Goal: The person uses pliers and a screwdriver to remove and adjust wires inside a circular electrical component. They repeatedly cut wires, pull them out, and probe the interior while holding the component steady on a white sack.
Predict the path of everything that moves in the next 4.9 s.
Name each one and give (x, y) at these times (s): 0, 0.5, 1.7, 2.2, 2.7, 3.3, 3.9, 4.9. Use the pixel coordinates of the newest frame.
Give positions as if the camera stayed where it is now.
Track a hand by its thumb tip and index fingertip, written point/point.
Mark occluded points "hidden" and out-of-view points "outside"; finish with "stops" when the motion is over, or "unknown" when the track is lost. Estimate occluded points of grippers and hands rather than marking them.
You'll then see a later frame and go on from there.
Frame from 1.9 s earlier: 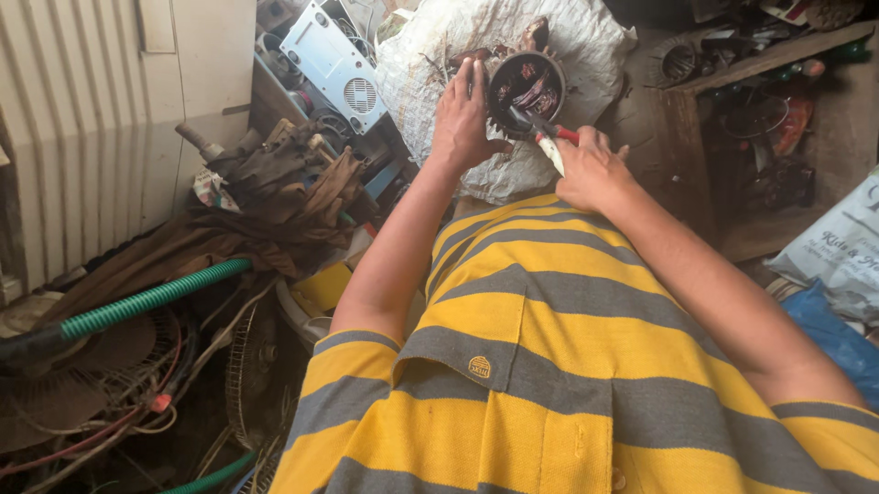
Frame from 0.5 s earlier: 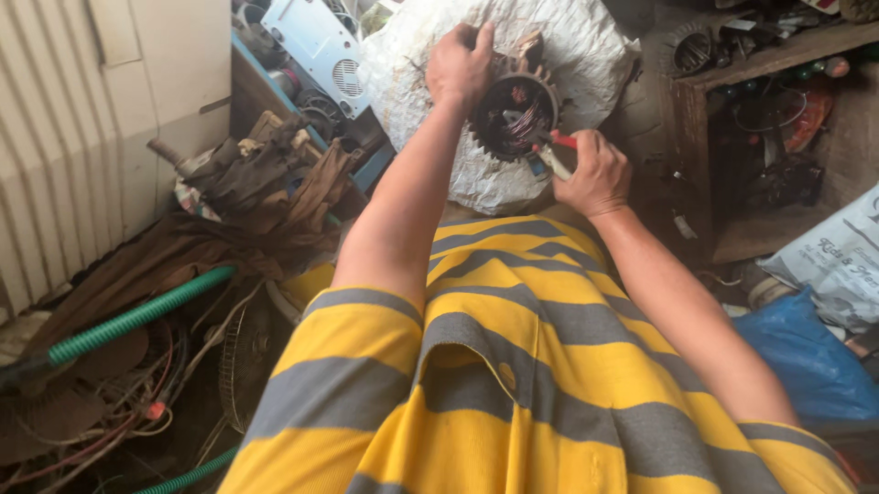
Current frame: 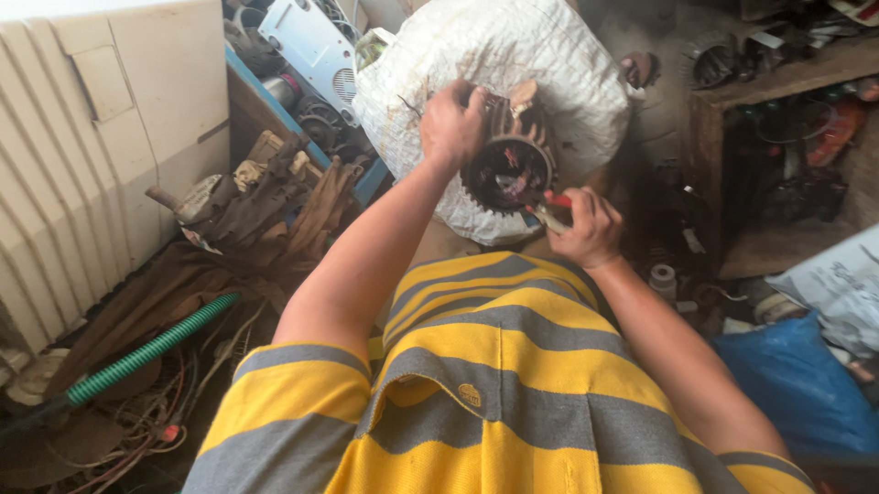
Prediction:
round finned motor housing with copper windings: (508, 167) (507, 150) (481, 136) (496, 137) (511, 142) (521, 153) stops
pliers with red and white handles: (547, 209) (551, 206) outside outside hidden hidden hidden hidden
orange-handled cutting pliers: hidden hidden outside hidden hidden (641, 270) (561, 243) (547, 244)
left hand: (479, 89)/(475, 94) (483, 71)/(474, 70) (483, 160)/(470, 145) (502, 149)/(468, 104) (516, 166)/(504, 145) (529, 171)/(518, 158) (530, 181)/(515, 164) (510, 183)/(509, 162)
right hand: (551, 211)/(566, 194) (566, 221)/(584, 199) outside unknown

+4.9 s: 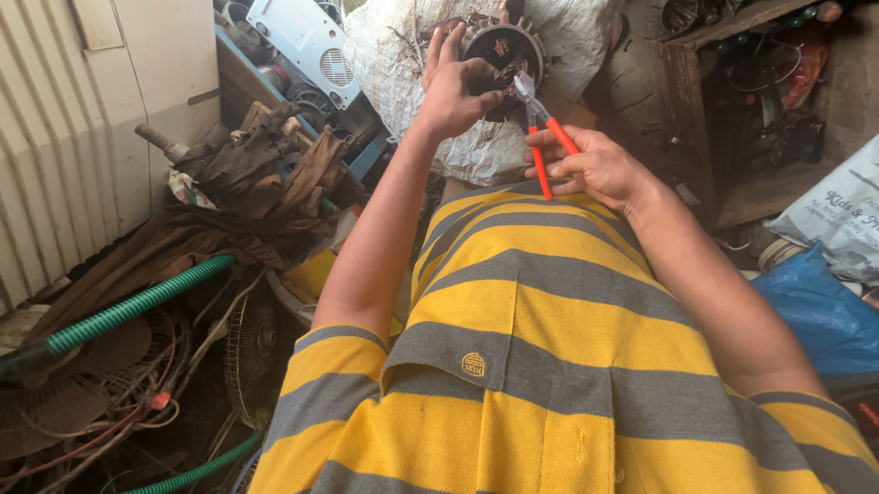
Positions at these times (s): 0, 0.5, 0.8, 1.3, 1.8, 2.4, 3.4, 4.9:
round finned motor housing with copper windings: (501, 62) (503, 66) (501, 67) (502, 71) (498, 74) (494, 76) (477, 55) (502, 52)
orange-handled cutting pliers: (541, 126) (533, 121) (533, 122) (530, 122) (525, 121) (521, 119) (494, 18) (631, 87)
left hand: (498, 99)/(494, 79) (496, 74)/(493, 84) (498, 79)/(494, 81) (493, 79)/(483, 92) (486, 84)/(479, 96) (477, 86)/(474, 102) (473, 71)/(465, 51) (524, 80)/(503, 62)
right hand: (555, 169)/(529, 142) (543, 164)/(524, 136) (545, 156)/(535, 144) (560, 166)/(535, 148) (553, 162)/(539, 149) (542, 158)/(526, 150) (479, 78)/(487, 17) (597, 118)/(610, 117)

